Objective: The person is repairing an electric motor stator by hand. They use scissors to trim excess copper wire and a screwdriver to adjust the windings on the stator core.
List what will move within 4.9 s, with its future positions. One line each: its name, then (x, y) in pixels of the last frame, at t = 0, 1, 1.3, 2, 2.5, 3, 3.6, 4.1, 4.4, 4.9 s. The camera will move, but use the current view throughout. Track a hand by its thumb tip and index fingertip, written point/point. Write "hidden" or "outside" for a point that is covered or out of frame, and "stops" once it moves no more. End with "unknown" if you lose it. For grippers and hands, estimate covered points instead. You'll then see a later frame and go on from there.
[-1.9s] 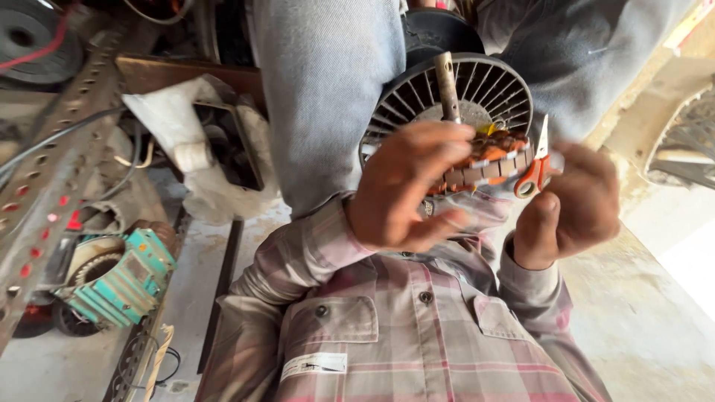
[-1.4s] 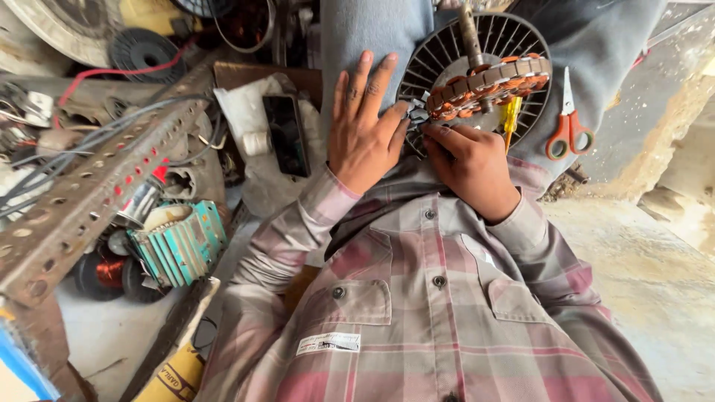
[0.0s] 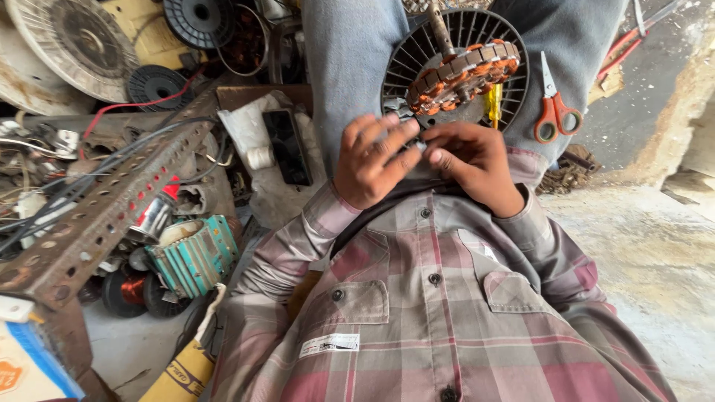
copper-wound stator with metal shaft: (464, 77) (475, 93) (471, 98) (476, 95) (485, 100) (482, 107) (471, 91) (461, 76) stops
small white insulation strip: (419, 146) (506, 105) (501, 125) (497, 115) hidden hidden hidden hidden hidden hidden
left hand: (417, 147)/(417, 142) (478, 122)/(461, 85) (470, 125)/(466, 99) (492, 125)/(481, 104) (496, 140)/(489, 110) (510, 153)/(499, 127) (496, 131)/(489, 104) (414, 92)/(406, 77) (397, 125)/(393, 119) (444, 151)/(437, 137)
right hand: (431, 152)/(430, 141) (511, 101)/(518, 98) (509, 121)/(507, 123) (501, 110)/(501, 107) (520, 140)/(549, 112) (530, 161)/(576, 113) (513, 136)/(523, 105) (505, 124)/(507, 117) (423, 136)/(415, 121) (461, 159)/(467, 152)

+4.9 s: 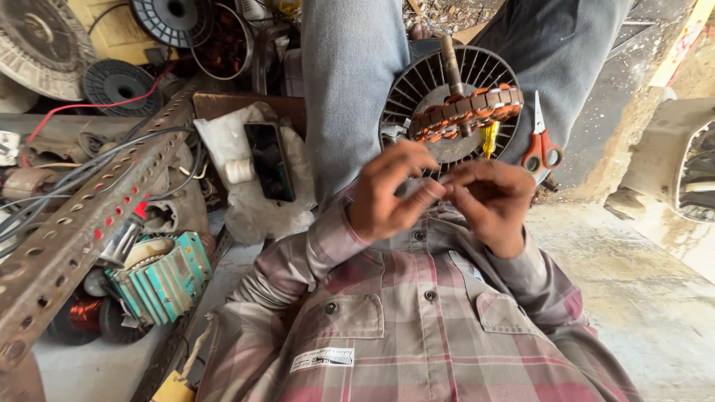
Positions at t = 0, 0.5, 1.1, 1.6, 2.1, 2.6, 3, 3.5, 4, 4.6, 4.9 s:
copper-wound stator with metal shaft: (465, 113) (471, 116) (470, 128) (471, 126) (475, 122) (472, 121) (470, 121) (468, 111) (460, 117) stops
small white insulation strip: (444, 181) (496, 147) (502, 166) (497, 156) (499, 168) hidden hidden hidden hidden hidden hidden
left hand: (439, 182)/(431, 166) (465, 161)/(454, 137) (470, 165)/(468, 145) (483, 161)/(475, 144) (485, 166)/(483, 132) (491, 176)/(489, 161) (500, 179)/(500, 158) (496, 181)/(497, 150) (386, 151)/(381, 149) (387, 147)/(383, 144) (397, 152)/(394, 143)
right hand: (451, 187)/(457, 180) (501, 152)/(512, 153) (518, 164)/(514, 166) (502, 156)/(502, 155) (507, 166)/(522, 150) (514, 196)/(566, 165) (527, 200)/(589, 168) (517, 182)/(583, 143) (424, 187)/(422, 170) (400, 159)/(398, 151) (428, 166)/(429, 164)

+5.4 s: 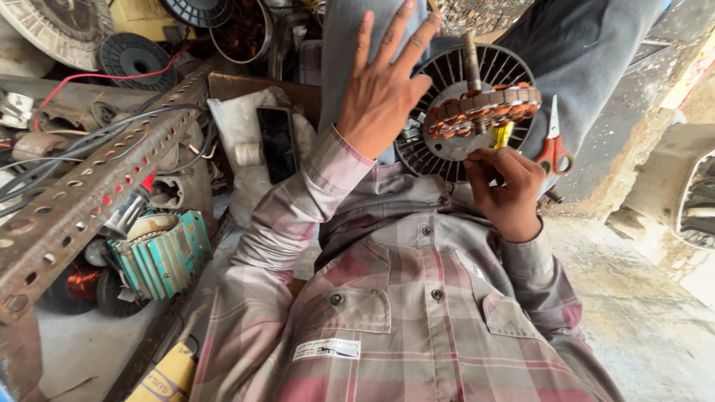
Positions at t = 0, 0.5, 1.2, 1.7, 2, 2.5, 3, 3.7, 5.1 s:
copper-wound stator with metal shaft: (483, 109) (483, 109) (472, 147) (478, 173) (482, 171) (487, 183) (494, 208) (496, 180) (470, 130)
small white insulation strip: hidden hidden (521, 188) (497, 204) (496, 196) (501, 218) hidden hidden hidden
left hand: (436, 72)/(423, 88) (455, 205)/(456, 190) (483, 179)/(474, 128) (469, 199)/(473, 177) (479, 199)/(477, 181) (489, 223)/(480, 185) (526, 266)/(507, 241) (521, 236)/(515, 209) (461, 193)/(447, 189)
right hand: (472, 159)/(475, 155) (455, 211)/(469, 193) (529, 180)/(536, 186) (506, 204)/(511, 205) (506, 196)/(508, 195) (511, 217)/(527, 202) (537, 275)/(603, 245) (589, 254)/(632, 230) (454, 204)/(463, 186)

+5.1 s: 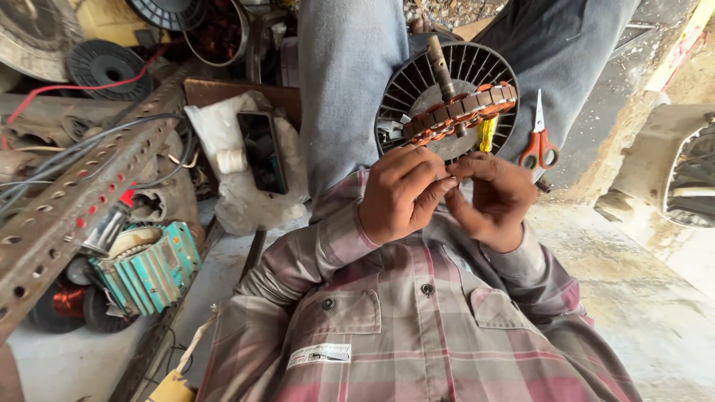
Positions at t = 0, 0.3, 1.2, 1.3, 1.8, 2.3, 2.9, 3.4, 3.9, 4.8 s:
copper-wound stator with metal shaft: (458, 114) (458, 114) (471, 137) (472, 138) (477, 135) (481, 135) (491, 151) (489, 162) (486, 157) (484, 138)
small white insulation strip: hidden hidden (497, 170) (500, 171) (500, 157) (504, 160) (509, 190) hidden hidden hidden
left hand: (453, 179)/(439, 177) (457, 200)/(443, 196) (466, 165)/(468, 137) (473, 165)/(473, 140) (486, 162)/(479, 141) (493, 164)/(486, 143) (495, 187)/(494, 159) (512, 212)/(506, 189) (508, 199)/(500, 179) (494, 184)/(498, 157)
right hand: (446, 191)/(455, 173) (458, 205)/(462, 192) (509, 170)/(507, 173) (512, 168)/(510, 173) (507, 151)/(507, 156) (506, 157)/(512, 155) (515, 185)/(527, 183) (535, 215)/(601, 181) (531, 214)/(603, 167) (499, 165)/(503, 146)

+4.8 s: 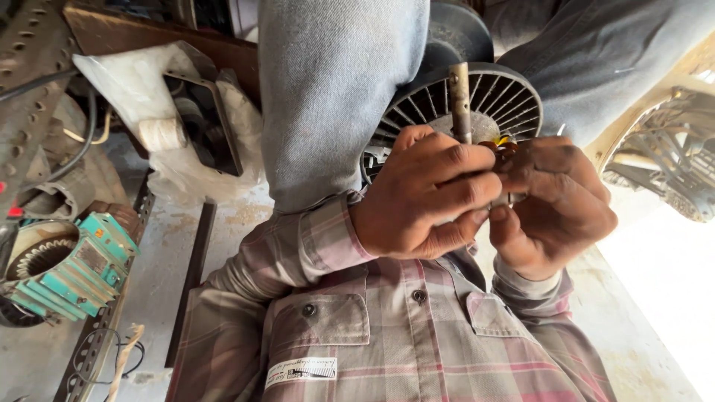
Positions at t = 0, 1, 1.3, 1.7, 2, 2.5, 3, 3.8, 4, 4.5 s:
copper-wound stator with metal shaft: (492, 173) (470, 134) (470, 134) (470, 134) (470, 134) (470, 144) (468, 162) (472, 162) (472, 162) (481, 168)
small white insulation strip: hidden hidden (409, 168) (439, 163) (459, 159) (504, 152) (482, 172) (485, 175) (485, 175) hidden
left hand: (485, 211)/(498, 187) (382, 109)/(370, 111) (401, 188)/(410, 181) (425, 208)/(419, 196) (434, 192)/(426, 176) (464, 160)/(454, 116) (458, 177)/(460, 153) (467, 178)/(473, 154) (467, 178)/(473, 152) (477, 213)/(477, 169)
right hand: (499, 205)/(506, 174) (411, 149)/(415, 139) (407, 171)/(409, 161) (422, 196)/(451, 185) (440, 184)/(468, 210) (507, 150)/(513, 157) (494, 170)/(494, 177) (482, 176)/(495, 177) (480, 180)/(494, 181) (489, 202)/(519, 184)

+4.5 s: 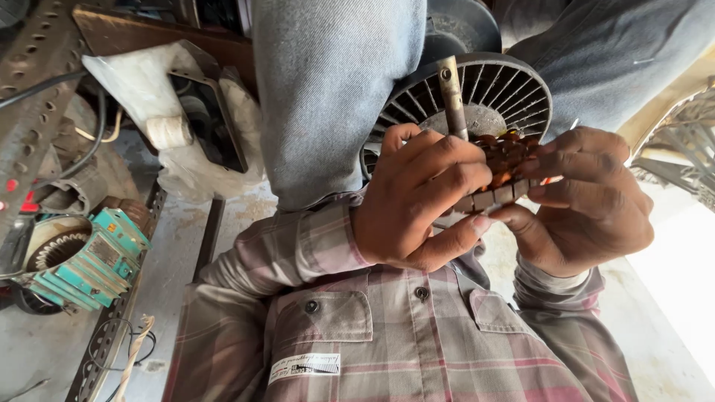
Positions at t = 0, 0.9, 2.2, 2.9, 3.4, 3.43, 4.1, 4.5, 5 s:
copper-wound stator with metal shaft: (489, 175) (479, 172) (472, 135) (472, 135) (477, 127) (476, 128) (477, 154) stops
small white insulation strip: hidden hidden hidden hidden (488, 166) (495, 163) (509, 168) (503, 172) (496, 171)
left hand: (486, 223)/(486, 176) (497, 230)/(496, 212) (382, 109)/(376, 108) (424, 211)/(433, 181) (475, 146)/(462, 102) (478, 147)/(465, 105) (479, 175)/(479, 147) (480, 175)/(480, 149) (484, 181)/(486, 155)
right hand: (499, 211)/(533, 191) (510, 229)/(516, 199) (449, 183)/(454, 184) (428, 220)/(441, 216) (500, 162)/(501, 170) (507, 158)/(509, 168) (512, 170)/(522, 176) (507, 171)/(515, 177) (502, 168)/(505, 173)

